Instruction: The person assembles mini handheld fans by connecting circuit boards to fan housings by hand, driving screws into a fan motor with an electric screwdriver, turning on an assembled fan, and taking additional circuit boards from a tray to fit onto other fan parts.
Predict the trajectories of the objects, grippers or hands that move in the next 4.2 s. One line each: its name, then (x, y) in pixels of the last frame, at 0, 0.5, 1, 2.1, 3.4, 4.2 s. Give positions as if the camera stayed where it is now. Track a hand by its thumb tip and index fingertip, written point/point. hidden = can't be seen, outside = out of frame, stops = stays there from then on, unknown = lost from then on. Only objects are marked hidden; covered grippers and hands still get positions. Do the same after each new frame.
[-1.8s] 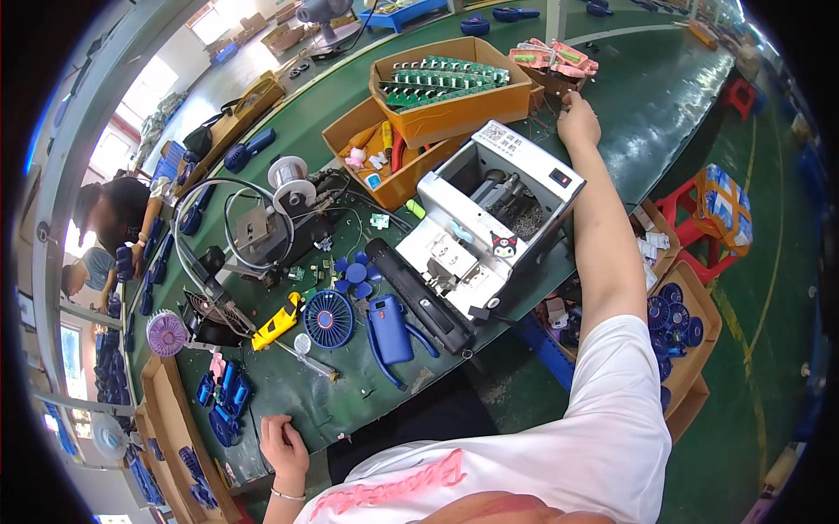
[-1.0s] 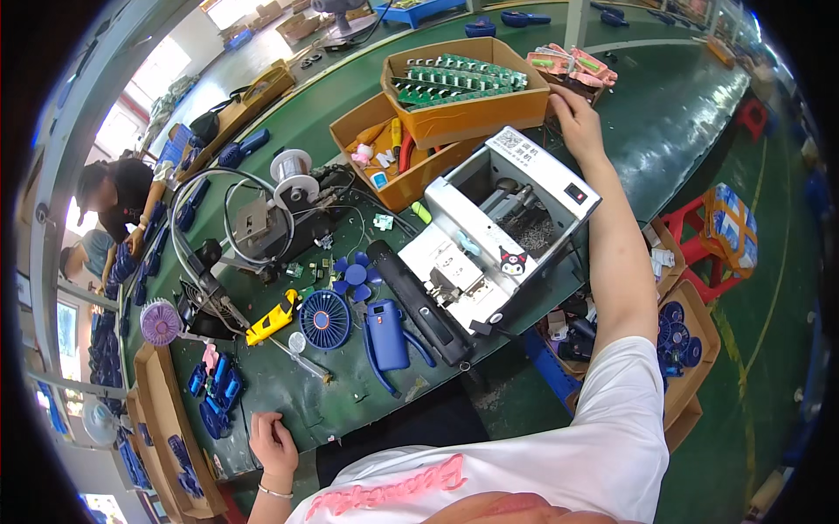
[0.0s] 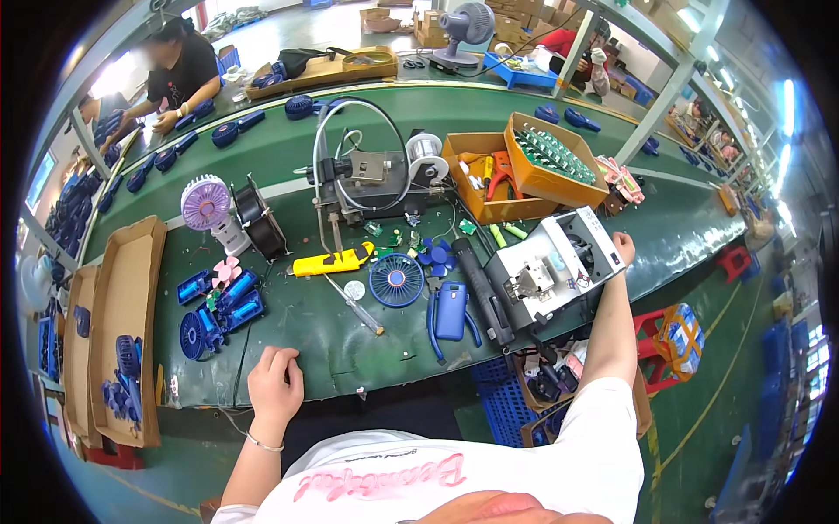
left hand: (291, 362)/(294, 357) (295, 363)/(297, 358) (292, 362)/(295, 359) (297, 381)/(298, 369) (264, 476)/(288, 452) (264, 467)/(262, 462)
right hand: (615, 231)/(614, 233) (593, 247)/(596, 238) unknown

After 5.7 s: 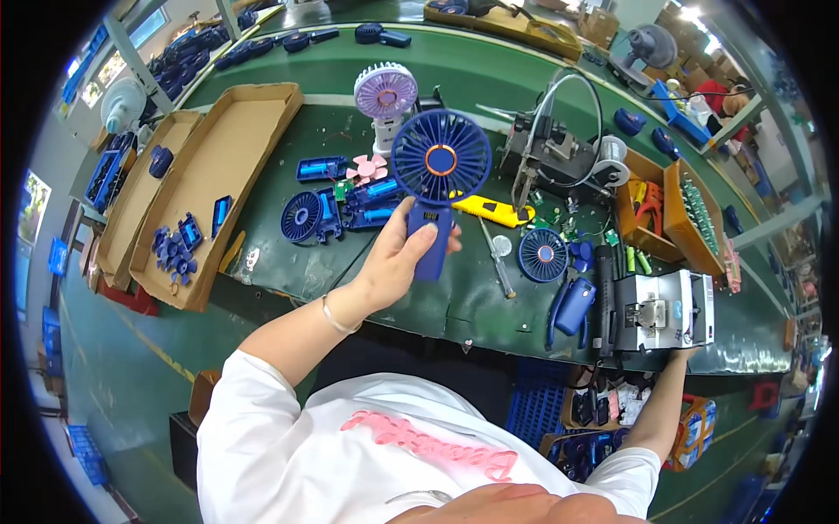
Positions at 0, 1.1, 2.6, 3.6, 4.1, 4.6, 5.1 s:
assembled blue handheld fan: (438, 186) (430, 271) stops
black square fan with wire grille: hidden (437, 144) (434, 127) stops
thin black cable: (350, 263) (350, 263) (350, 263) (354, 269) (356, 272) (383, 271) (395, 238)
left hand: (432, 228)/(438, 207) (419, 125)/(460, 109) (365, 295)/(335, 288) (402, 259)/(391, 258) (392, 200)/(376, 224) (395, 255)/(387, 248) (410, 271)/(392, 236)

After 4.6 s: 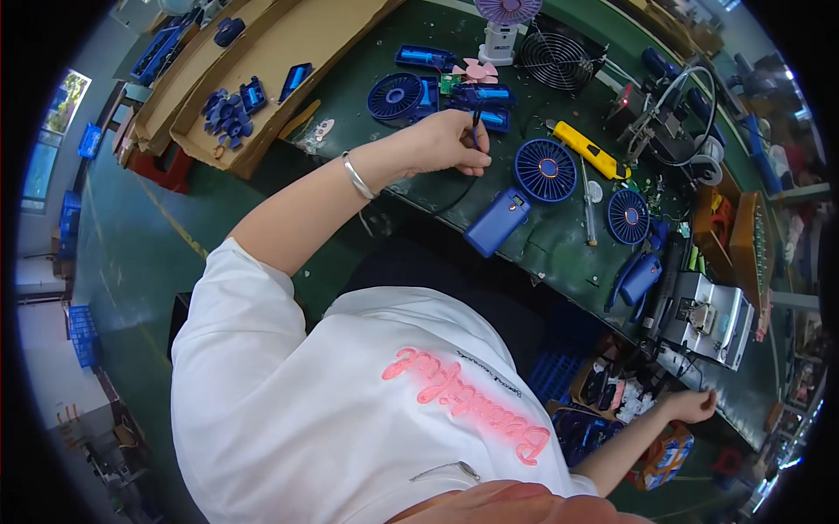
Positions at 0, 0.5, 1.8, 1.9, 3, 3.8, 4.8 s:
assembled blue handheld fan: (527, 191) (529, 193) (534, 196) (534, 196) (546, 147) (576, 115) (582, 119)
black square fan with wire grille: (561, 56) (561, 56) (583, 58) (581, 59) (587, 52) stops
thin black cable: (472, 177) (490, 148) hidden hidden hidden (468, 206) (468, 206)
left hand: (491, 164)/(484, 155) (498, 187)/(491, 146) (490, 203)/(509, 176) (489, 205)/(508, 179) (551, 193)/(546, 156) (565, 142)/(576, 117) (567, 146)/(574, 125)
right hand: (709, 390)/(712, 390) (533, 197)/(541, 168) (610, 63)/(612, 52) (609, 63)/(611, 50) (564, 266)/(563, 261) (523, 198)/(527, 197) (523, 200)/(525, 194)

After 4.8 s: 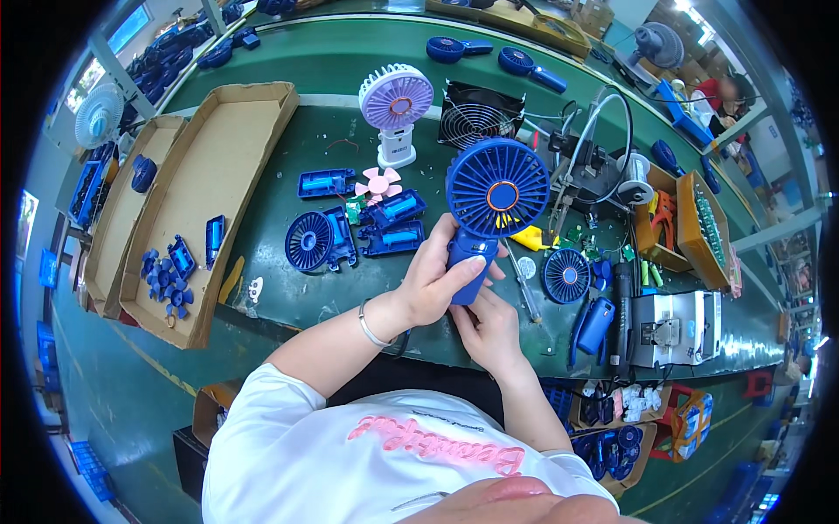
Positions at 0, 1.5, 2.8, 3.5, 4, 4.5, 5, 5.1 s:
assembled blue handheld fan: (489, 216) (442, 219) (444, 216) (433, 215) (434, 214) (472, 205) (483, 219) (483, 225)
left hand: (480, 261)/(483, 224) (462, 266)/(483, 241) (458, 266)/(469, 244) (452, 269)/(456, 225) (454, 267)/(460, 234) (471, 249)/(482, 226) (472, 259)/(504, 217) (470, 267)/(511, 226)

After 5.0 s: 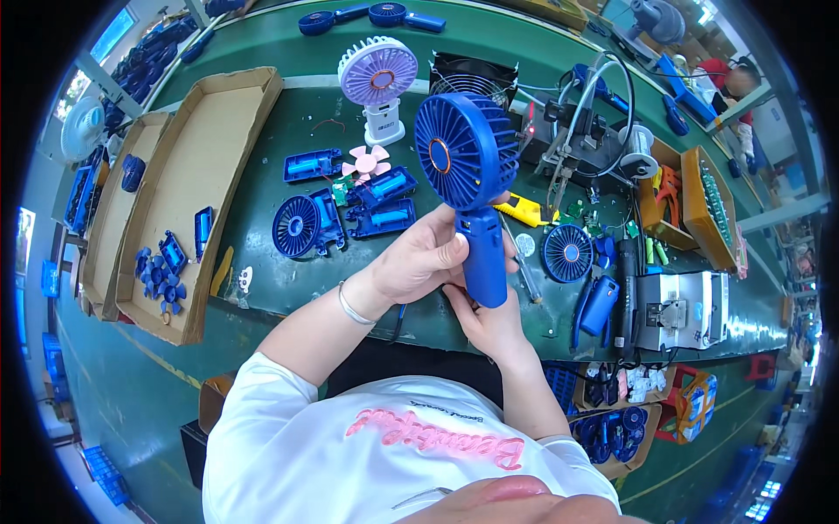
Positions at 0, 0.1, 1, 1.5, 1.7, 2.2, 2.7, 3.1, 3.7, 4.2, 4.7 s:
assembled blue handheld fan: (475, 194) (476, 200) (477, 207) (458, 176) (470, 173) (475, 166) (477, 172) (474, 192) (481, 206) (504, 243) (257, 180)
left hand: (463, 237)/(498, 191) (461, 246)/(506, 200) (476, 257)/(511, 219) (466, 218)/(468, 185) (463, 219)/(470, 182) (491, 261)/(468, 174) (496, 272)/(464, 177) (487, 269)/(496, 200) (488, 258)/(506, 213) (485, 297)/(485, 249) (248, 164)/(269, 171)

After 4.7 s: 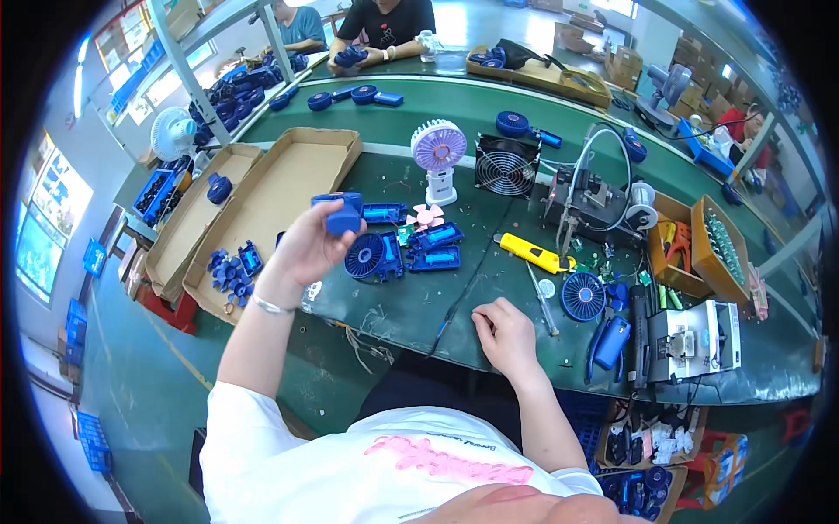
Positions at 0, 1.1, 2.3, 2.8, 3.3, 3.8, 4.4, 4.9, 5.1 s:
assembled blue handheld fan: (340, 214) (341, 102) stops
blue fan with exposed battery: (524, 128) (524, 128) (524, 128) (524, 128) (524, 128) (439, 99) (447, 77) (488, 144) (516, 179)
left hand: (338, 197)/(352, 208) (207, 424)/(476, 505) (484, 292)/(487, 288) (455, 260)/(458, 255) (421, 137)/(423, 133) (450, 123)/(453, 113) (401, 102)/(397, 98) (399, 184)/(424, 177) (471, 215)/(492, 210)

